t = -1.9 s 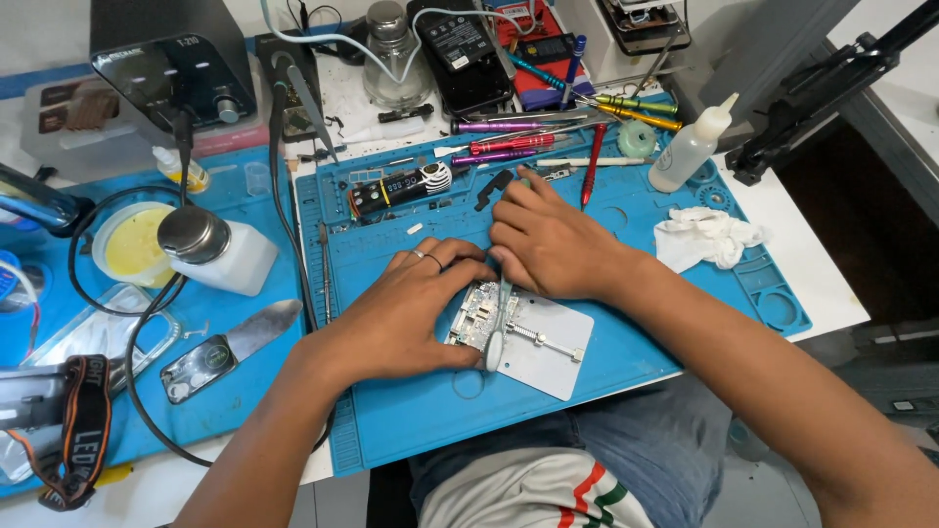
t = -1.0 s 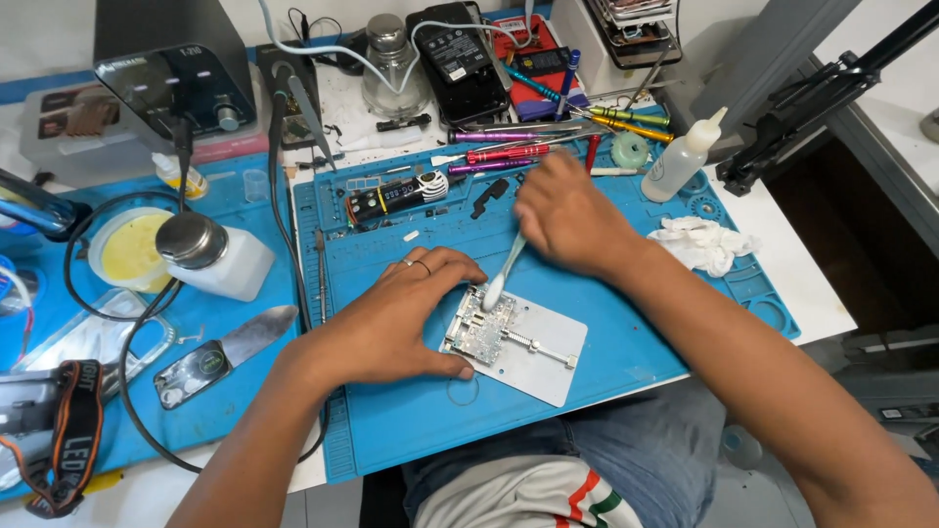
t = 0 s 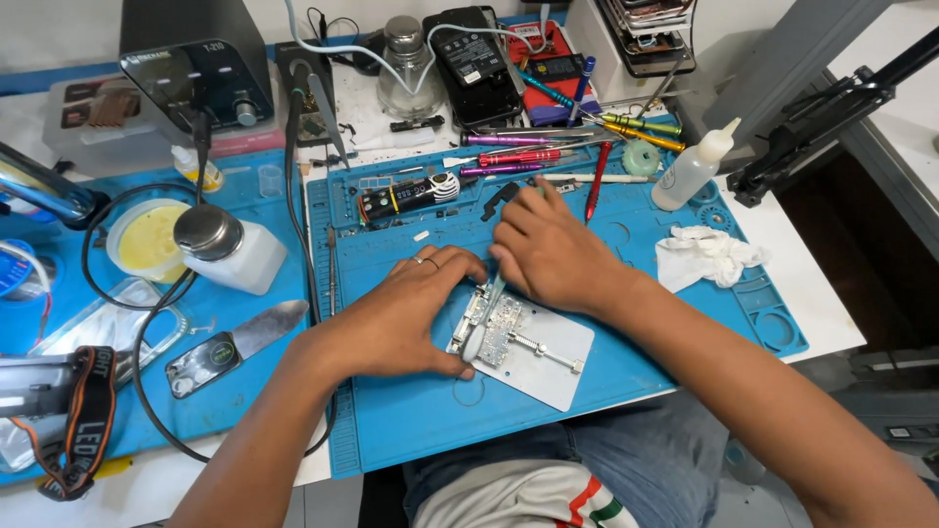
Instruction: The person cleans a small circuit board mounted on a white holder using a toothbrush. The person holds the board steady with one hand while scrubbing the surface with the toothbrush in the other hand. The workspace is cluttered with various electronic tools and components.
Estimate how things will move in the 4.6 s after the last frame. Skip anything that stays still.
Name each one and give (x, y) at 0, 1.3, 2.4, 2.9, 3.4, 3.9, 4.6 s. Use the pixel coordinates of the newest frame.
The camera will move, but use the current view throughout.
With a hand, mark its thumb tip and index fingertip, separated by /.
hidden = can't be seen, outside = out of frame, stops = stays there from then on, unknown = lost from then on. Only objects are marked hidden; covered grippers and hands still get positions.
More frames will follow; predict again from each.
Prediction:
pale green toothbrush: (491, 302) (532, 268) (502, 295) (516, 246) (500, 290) (505, 283) (501, 297)
left hand: (473, 376)/(482, 284) (483, 367)/(492, 291) (480, 371)/(490, 285) (474, 377)/(486, 258) (477, 377)/(487, 261) (471, 385)/(487, 260) (473, 391)/(494, 242)
right hand: (491, 251)/(505, 248) (529, 230)/(541, 225) (493, 251)/(511, 242) (524, 204)/(540, 203) (500, 243)/(513, 236) (501, 242)/(511, 237) (500, 248)/(520, 245)

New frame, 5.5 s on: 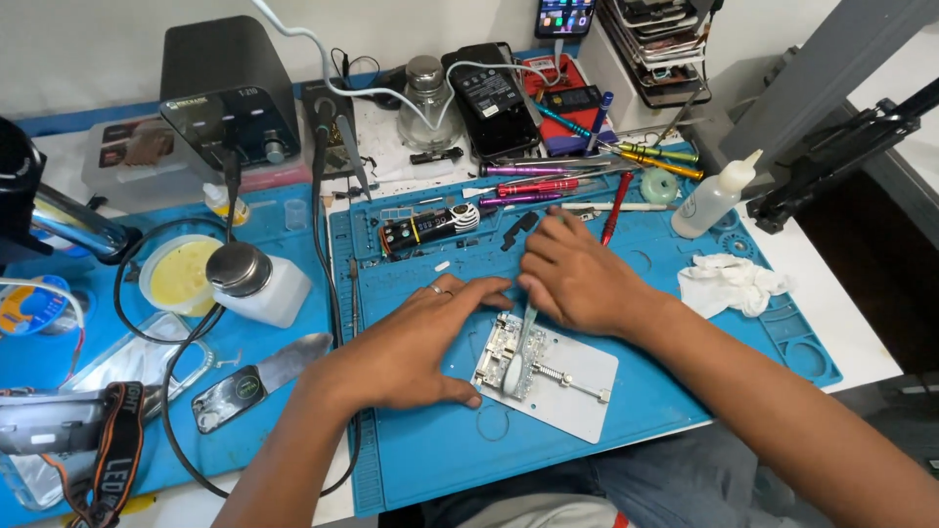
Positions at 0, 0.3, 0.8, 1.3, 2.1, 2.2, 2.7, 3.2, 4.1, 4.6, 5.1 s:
pale green toothbrush: (525, 329) (528, 328) (535, 335) (556, 281) (552, 288) (560, 272) (528, 305) (516, 327) (541, 289) (537, 291) (521, 338)
left hand: (483, 411)/(514, 287) (481, 406)/(509, 297) (479, 405)/(505, 316) (479, 406)/(508, 317) (479, 411)/(508, 319) (477, 410)/(508, 313) stops
right hand: (518, 282)/(534, 280) (524, 283)/(538, 276) (522, 291)/(540, 285) (555, 241)/(572, 244) (551, 248)/(566, 250) (562, 233)/(573, 234) (524, 262)/(544, 264) (510, 285)/(529, 278) (540, 252)/(569, 255) (551, 240)/(567, 258) (518, 283)/(538, 286)

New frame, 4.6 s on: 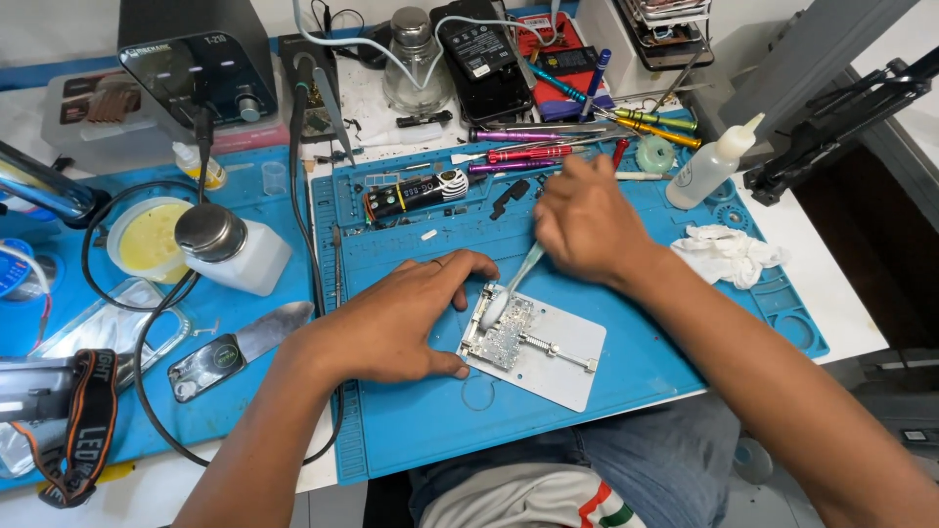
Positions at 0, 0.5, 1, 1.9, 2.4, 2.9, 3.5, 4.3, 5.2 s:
pale green toothbrush: (528, 263) (511, 310) (521, 281) (533, 252) (544, 241) (546, 248) (510, 313) (544, 279) (519, 314)
right hand: (543, 210)/(560, 229) (509, 253)/(530, 257) (526, 227)/(540, 247) (547, 205)/(564, 234) (555, 199)/(575, 214) (558, 202)/(576, 223) (509, 253)/(531, 260) (552, 224)/(568, 239) (517, 259)/(532, 263)

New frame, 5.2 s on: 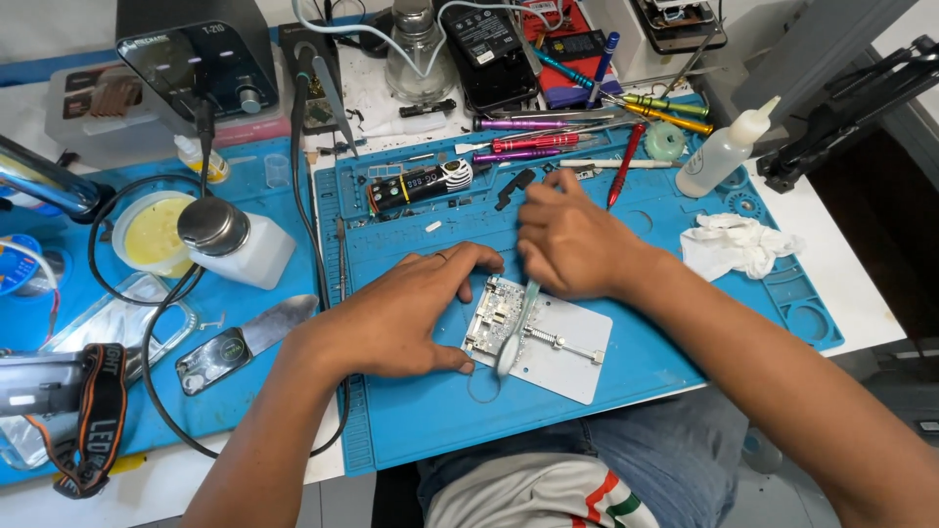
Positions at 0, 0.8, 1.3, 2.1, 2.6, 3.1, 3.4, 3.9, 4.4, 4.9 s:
pale green toothbrush: (525, 305) (534, 307) (548, 270) (529, 311) (528, 260) (548, 235) (521, 282) (529, 258) (549, 235) (548, 243)
left hand: (469, 375)/(500, 274) (499, 371)/(514, 287) (496, 372)/(514, 287) (496, 377)/(513, 272) (473, 386)/(501, 258) stops
right hand: (523, 249)/(539, 253) (528, 250)/(550, 254) (553, 212)/(564, 234) (522, 255)/(537, 258) (538, 209)/(553, 228) (558, 189)/(577, 204) (525, 228)/(544, 242) (541, 206)/(559, 228) (560, 188)/(581, 206) (560, 195)/(582, 209)

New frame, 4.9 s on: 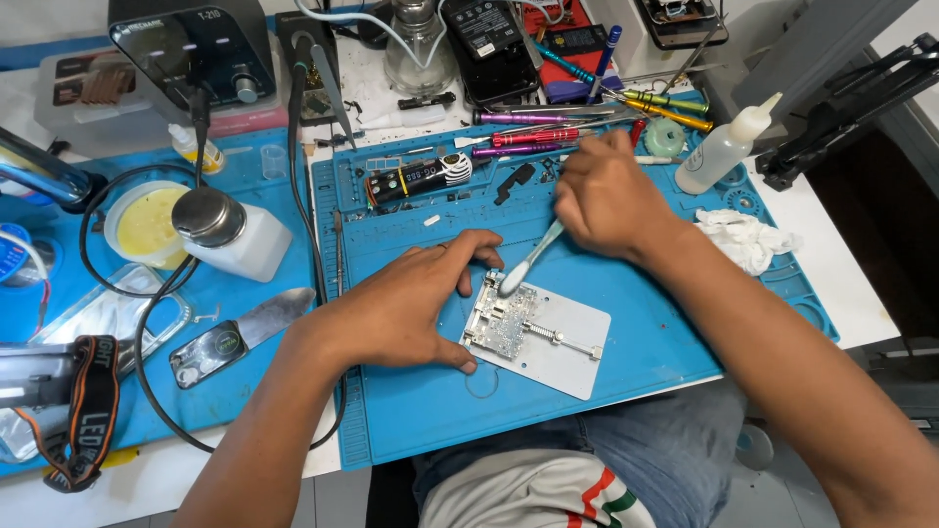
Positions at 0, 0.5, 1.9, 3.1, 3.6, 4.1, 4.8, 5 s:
pale green toothbrush: (547, 239) (539, 266) (525, 306) (512, 294) (511, 298) (517, 278) (526, 267) (525, 261)
right hand: (560, 191)/(581, 205) (549, 216)/(566, 232) (514, 247)/(543, 250) (517, 238)/(539, 245) (507, 244)/(530, 243) (523, 226)/(544, 243) (538, 212)/(561, 240) (534, 212)/(566, 229)

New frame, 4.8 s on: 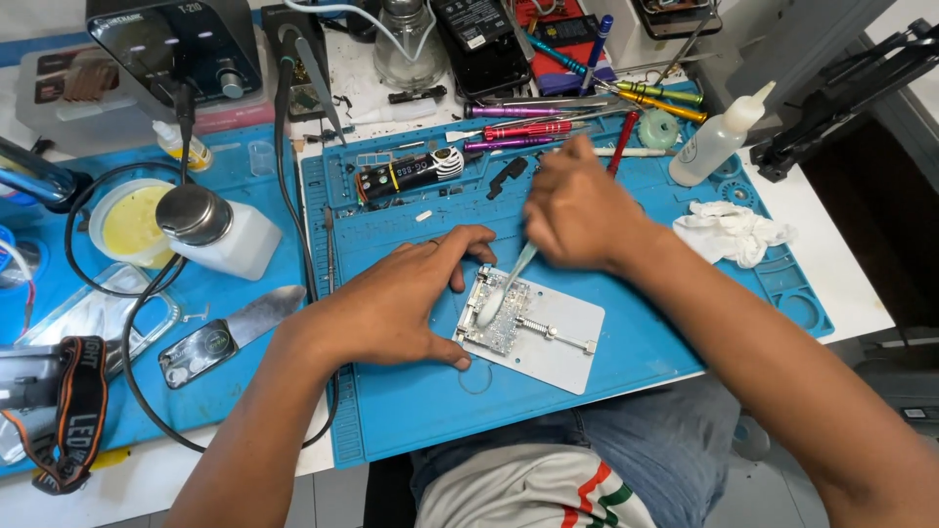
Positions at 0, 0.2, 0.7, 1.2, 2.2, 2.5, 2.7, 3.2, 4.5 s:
pale green toothbrush: (522, 261) (521, 255) (550, 223) (603, 170) (564, 237) (555, 232) (537, 289) (538, 303) (534, 285)
left hand: (466, 377)/(496, 244) (467, 379)/(498, 245) (470, 381)/(505, 239) (478, 373)/(521, 258) (477, 379)/(516, 273) (476, 374)/(510, 263) (477, 374)/(511, 269) (492, 369)/(510, 284) (495, 373)/(522, 266)
right hand: (534, 206)/(557, 233) (530, 205)/(562, 223) (574, 172)/(593, 197) (631, 124)/(648, 165) (579, 183)/(599, 205) (566, 181)/(590, 200) (536, 234)/(563, 241) (527, 238)/(558, 245) (534, 225)/(555, 240)

